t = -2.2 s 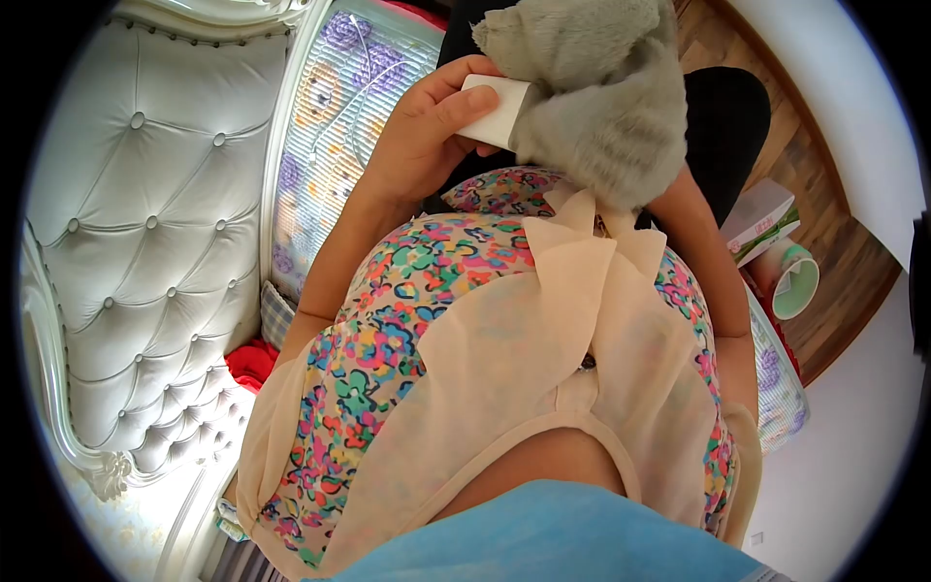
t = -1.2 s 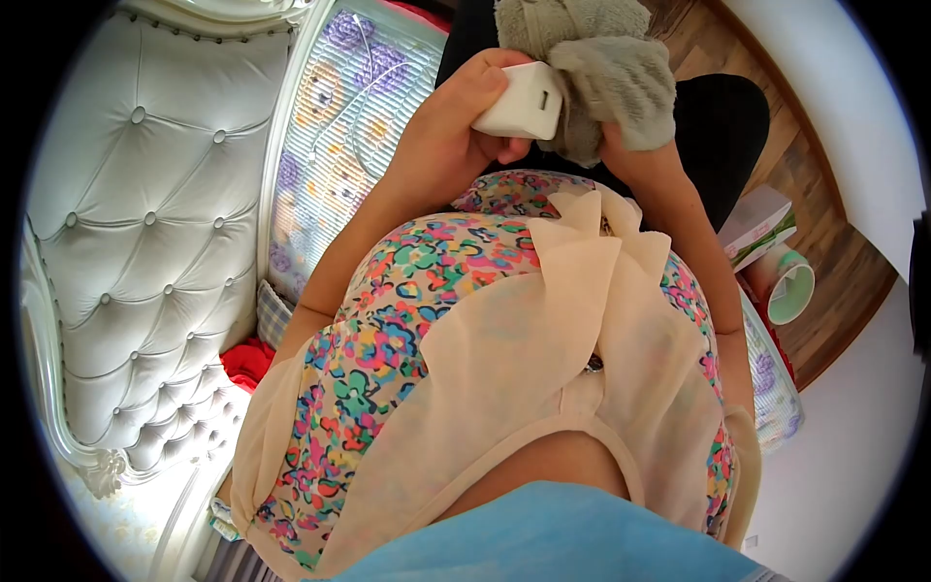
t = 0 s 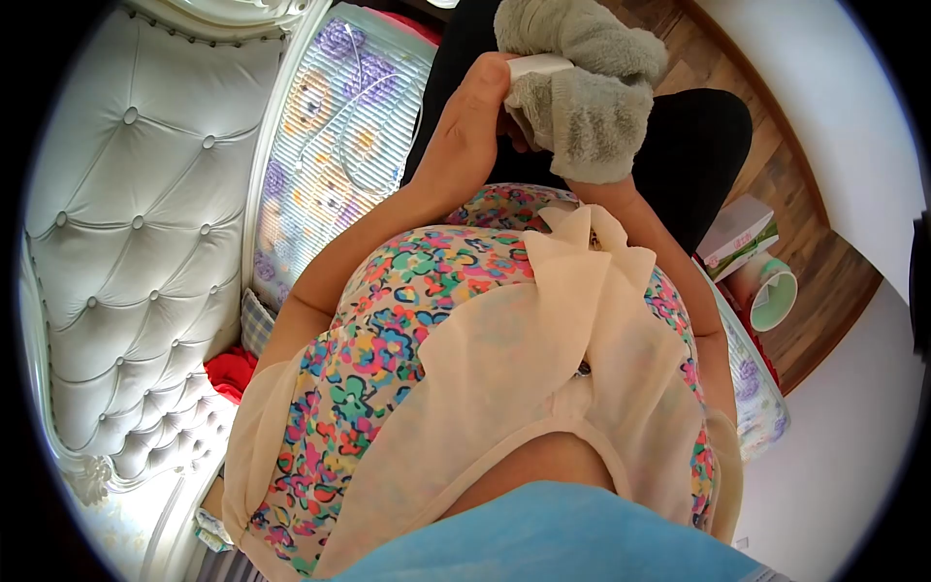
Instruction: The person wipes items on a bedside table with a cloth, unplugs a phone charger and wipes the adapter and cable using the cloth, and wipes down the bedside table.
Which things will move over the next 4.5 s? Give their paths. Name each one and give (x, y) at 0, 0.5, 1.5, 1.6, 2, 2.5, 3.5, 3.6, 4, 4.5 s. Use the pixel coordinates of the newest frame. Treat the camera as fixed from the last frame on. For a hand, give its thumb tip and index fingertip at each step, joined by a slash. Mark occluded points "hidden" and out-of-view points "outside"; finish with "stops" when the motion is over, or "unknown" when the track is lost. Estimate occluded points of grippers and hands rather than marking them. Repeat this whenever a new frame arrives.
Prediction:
white USB charger adapter: (537, 67) (519, 73) (526, 107) (538, 105) (543, 64) (525, 65) (523, 69) stops
grey-green cloth: (585, 84) (606, 64) (592, 79) (590, 69) (586, 90) (620, 77) (606, 76) (600, 81) (598, 82) (619, 75)
left hand: (500, 68)/(533, 73) (490, 60)/(547, 92) (513, 71)/(555, 96) (518, 72)/(567, 102) (508, 57)/(564, 85) (499, 43)/(551, 63) (510, 54)/(551, 65) (511, 64)/(548, 74) (509, 73)/(548, 81) (484, 55)/(542, 79)
right hand: (524, 127)/(526, 84) (577, 94)/(590, 41) (547, 115)/(558, 76) (581, 80)/(587, 50) (551, 121)/(552, 79) (593, 88)/(599, 56) (584, 98)/(578, 64) (600, 66)/(598, 20) (569, 114)/(578, 67) (646, 81)/(627, 52)

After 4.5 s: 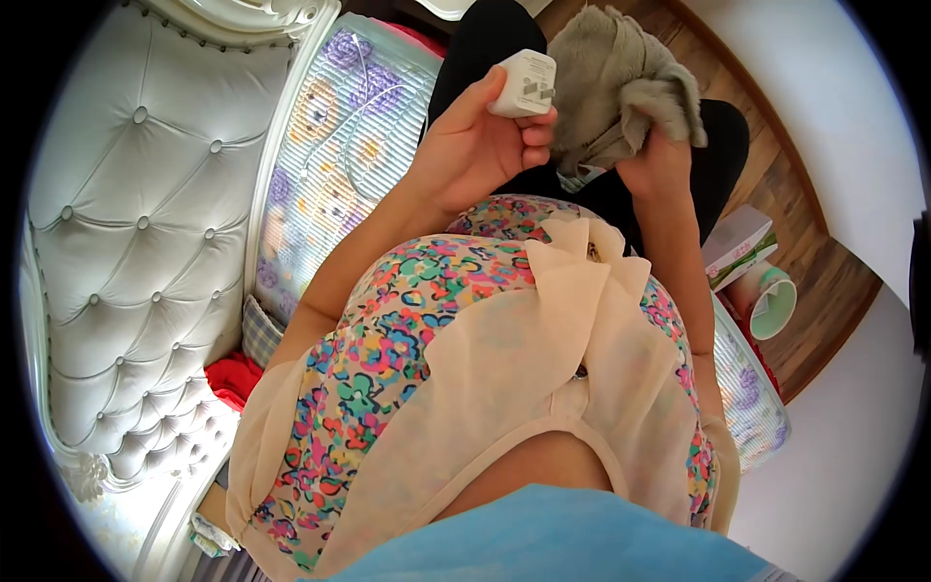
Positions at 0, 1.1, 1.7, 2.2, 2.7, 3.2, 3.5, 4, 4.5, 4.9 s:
white USB charger adapter: (524, 84) (546, 81) (555, 99) (556, 103) (532, 112) (531, 127) (530, 135) (528, 82) (516, 79) (502, 96)
grey-green cloth: (618, 87) (610, 79) (622, 62) (622, 65) (593, 66) (582, 78) (578, 71) (596, 81) (607, 72) (601, 78)
left hand: (490, 68)/(545, 91) (548, 99)/(534, 59) (554, 116)/(551, 76) (532, 90)/(581, 82) (524, 68)/(550, 107) (502, 52)/(562, 99) (517, 83)/(565, 136) (508, 63)/(560, 103) (483, 42)/(545, 59) (492, 55)/(536, 81)
right hand: (644, 92)/(626, 65) (560, 126)/(554, 98) (596, 96)/(612, 52) (623, 64)/(603, 41) (552, 109)/(547, 80) (543, 130)/(528, 100) (550, 117)/(537, 78) (558, 118)/(549, 91) (577, 110)/(572, 74) (584, 102)/(576, 59)

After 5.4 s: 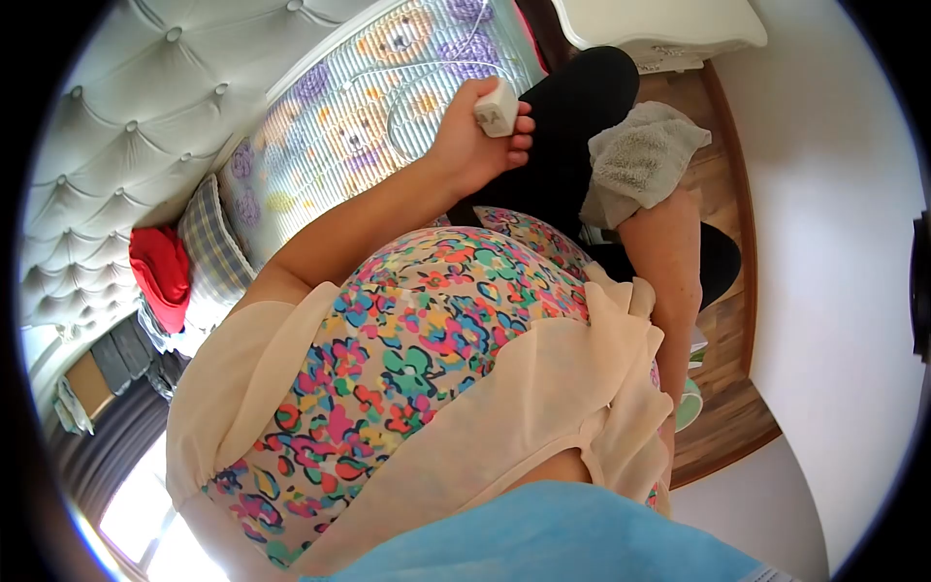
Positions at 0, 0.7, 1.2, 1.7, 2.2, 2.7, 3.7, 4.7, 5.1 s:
white USB charger adapter: (496, 108) (432, 102) (347, 86) (411, 55) hidden hidden hidden (510, 195) (539, 189)
grey-green cloth: (640, 160) (498, 174) (500, 171) (653, 169) (657, 164) (681, 152) (767, 218) (785, 220) (812, 256)
white charging cable: (399, 95) (399, 95) (445, 62) (546, 87) (662, 54) (603, 127) (640, 192) (687, 201) (691, 214)
left hand: (494, 83)/(526, 109) (428, 79)/(435, 85) (353, 82)/(347, 71) (440, 12)/(459, 31) (633, 170)/(637, 154) (613, 206)/(604, 197) (465, 63)/(469, 41) (547, 182)/(528, 184) (499, 176)/(482, 177)
right hand: (614, 183)/(612, 158) (531, 121)/(542, 121) (512, 192)/(522, 146) (699, 176)/(653, 139) (663, 172)/(658, 142) (723, 164)/(721, 140) (794, 235)/(800, 219) (817, 240)/(821, 225) (850, 278)/(855, 260)

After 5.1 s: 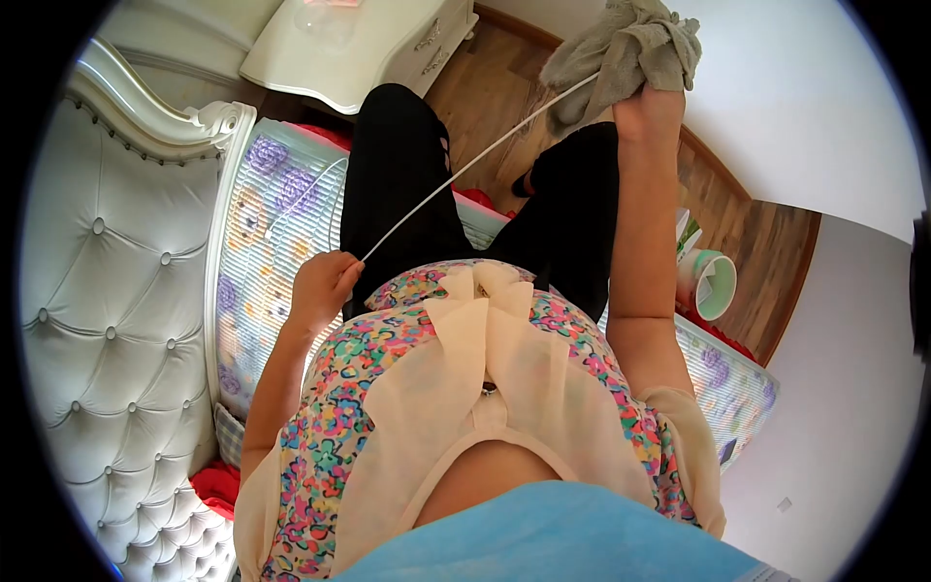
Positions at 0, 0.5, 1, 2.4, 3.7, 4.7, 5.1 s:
white USB charger adapter: (360, 261) (359, 235) (381, 182) (387, 186) (414, 217) (353, 176) (233, 157)
grey-green cloth: (626, 61) (526, 106) (467, 135) (457, 124) (466, 130) (444, 161) (508, 167)
white charging cable: (477, 160) (442, 258) (433, 265) (412, 264) (424, 256) (420, 262) (413, 151)
left hand: (358, 265)/(352, 275) (369, 194)/(376, 186) (410, 155)/(403, 142) (399, 152)/(394, 138) (427, 161)/(448, 168) (345, 108)/(359, 114) (206, 120)/(220, 119)
right hand: (668, 32)/(665, 13) (550, 87)/(536, 55) (482, 120)/(458, 99) (506, 116)/(456, 98) (456, 147)/(443, 122) (436, 171)/(424, 131) (510, 190)/(494, 133)

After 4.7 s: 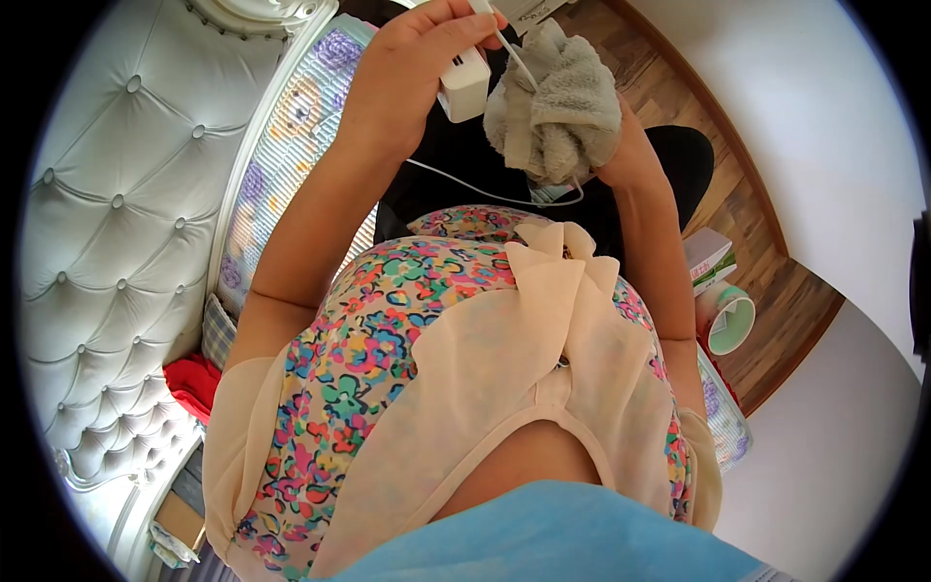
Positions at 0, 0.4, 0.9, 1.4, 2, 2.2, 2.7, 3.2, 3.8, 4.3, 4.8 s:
white USB charger adapter: (464, 83) (319, 28) (327, 18) (301, 44) (278, 71) (415, 131) (350, 100) (379, 91) (401, 114) (462, 125) (497, 159)
grey-green cloth: (556, 105) (612, 136) (626, 135) (590, 147) (684, 154) (619, 140) (627, 149) (626, 141) (624, 136) (596, 96) (573, 86)
white charging cable: (502, 199) (530, 82) (545, 80) (523, 123) (540, 78) (511, 91) (496, 85) (513, 72) (469, 69) (515, 68) (444, 66)
left hand: (483, 9)/(492, 22) outside outside (476, 99)/(477, 88) (288, 58)/(293, 43) (436, 92)/(455, 70) (383, 54)/(384, 64) (404, 49)/(419, 29) (446, 72)/(449, 80) (484, 81)/(491, 78) (521, 120)/(513, 122)
right hand: (548, 111)/(541, 68) (609, 160)/(606, 98) (615, 143)/(605, 92) (578, 162)/(558, 110) (667, 168)/(661, 111) (602, 152)/(586, 107) (614, 159)/(597, 104) (620, 136)/(598, 102) (639, 121)/(620, 95) (607, 105)/(588, 70) (563, 94)/(560, 70)

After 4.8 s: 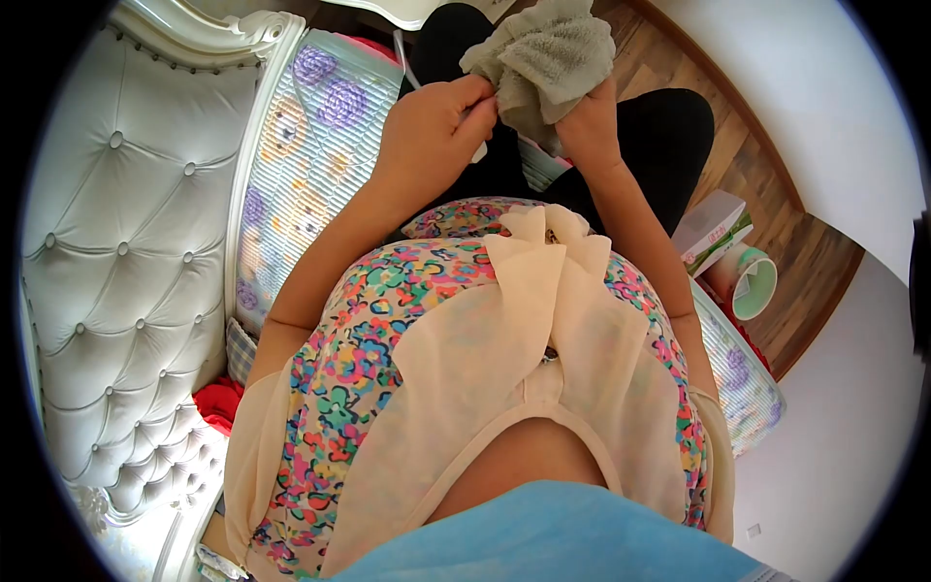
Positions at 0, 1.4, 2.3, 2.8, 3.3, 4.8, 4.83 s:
white USB charger adapter: (477, 151) (445, 172) (275, 80) (426, 127) (429, 93) (227, 122) (207, 136)
grey-green cloth: (544, 63) (586, 71) (405, 162) (429, 165) stops
white charging cable: (407, 65) (501, 111) (332, 58) (454, 65) (491, 78) (411, 83) (398, 81)
left hand: (496, 108)/(489, 110) (497, 122)/(509, 154) (244, 34)/(269, 17) (430, 47)/(467, 68) (431, 81)/(452, 63) (195, 118)/(214, 32) (159, 141)/(180, 41)
right hand: (538, 72)/(530, 48) (613, 64)/(594, 38) (440, 208)/(413, 185) outside/(435, 6) (504, 21)/(486, 13) (478, 39)/(480, 24) (472, 40)/(474, 27)

